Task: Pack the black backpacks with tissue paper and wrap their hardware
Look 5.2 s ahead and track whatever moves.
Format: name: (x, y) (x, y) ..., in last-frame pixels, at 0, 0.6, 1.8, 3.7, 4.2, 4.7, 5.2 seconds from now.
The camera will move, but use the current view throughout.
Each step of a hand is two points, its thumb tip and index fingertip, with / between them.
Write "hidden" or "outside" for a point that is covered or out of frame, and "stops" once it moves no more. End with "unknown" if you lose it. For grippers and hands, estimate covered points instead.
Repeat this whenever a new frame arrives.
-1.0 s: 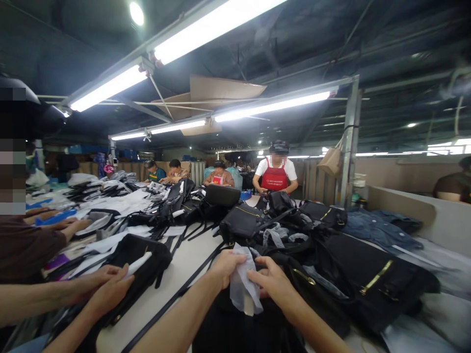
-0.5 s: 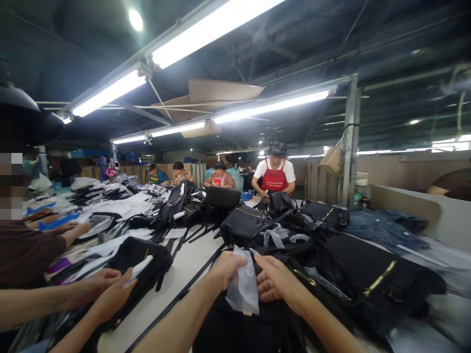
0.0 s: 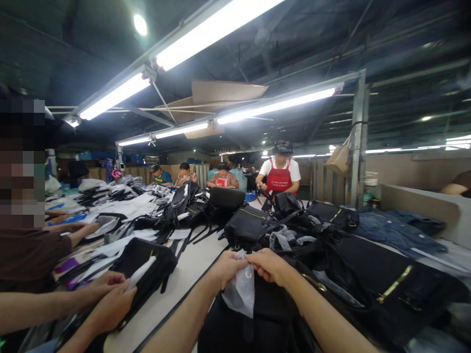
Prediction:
black backpack: (247, 320) (246, 320) (250, 315) hidden hidden (255, 313) (250, 304)
large white tissue paper sheet: (241, 286) (241, 272) (242, 288) hidden hidden (255, 303) (249, 281)
left hand: (252, 264)/(248, 267) (241, 275)/(242, 270) (252, 264)/(246, 265) unknown

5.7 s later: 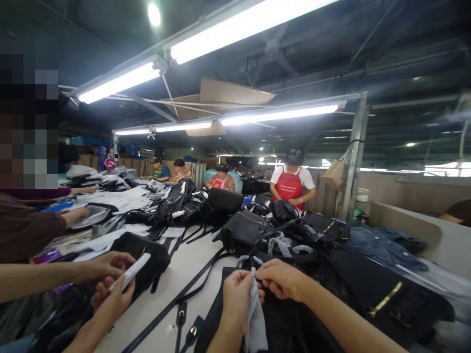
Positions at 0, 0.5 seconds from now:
left hand: (256, 268)/(253, 277) (253, 273)/(241, 276)
right hand: (255, 277)/(260, 277) (248, 266)/(256, 270)

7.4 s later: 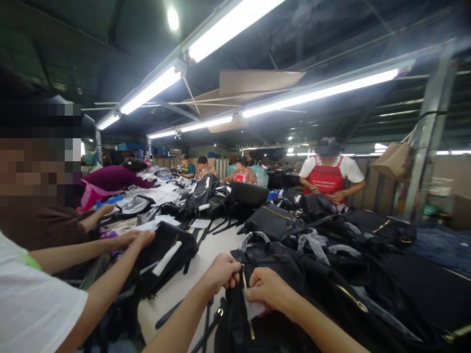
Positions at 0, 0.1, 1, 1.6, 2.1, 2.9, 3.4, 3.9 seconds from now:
small white tissue paper piece: (255, 304) (251, 295) (231, 329) (231, 321) (232, 319) (231, 319) (231, 313) (229, 316)
right hand: (249, 298)/(252, 288) (247, 288)/(250, 281) (236, 299)/(231, 304) (238, 296)/(234, 295) (239, 299)/(237, 294) (236, 298)/(234, 295) (236, 297)/(235, 297) (233, 290)/(231, 291)

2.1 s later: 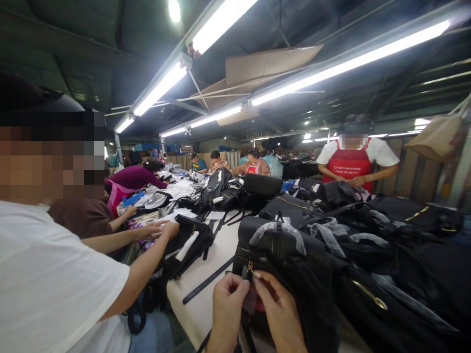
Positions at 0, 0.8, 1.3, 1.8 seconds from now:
right hand: (255, 280)/(253, 276) (253, 279)/(250, 277) (252, 279)/(251, 279) (249, 272)/(247, 273)

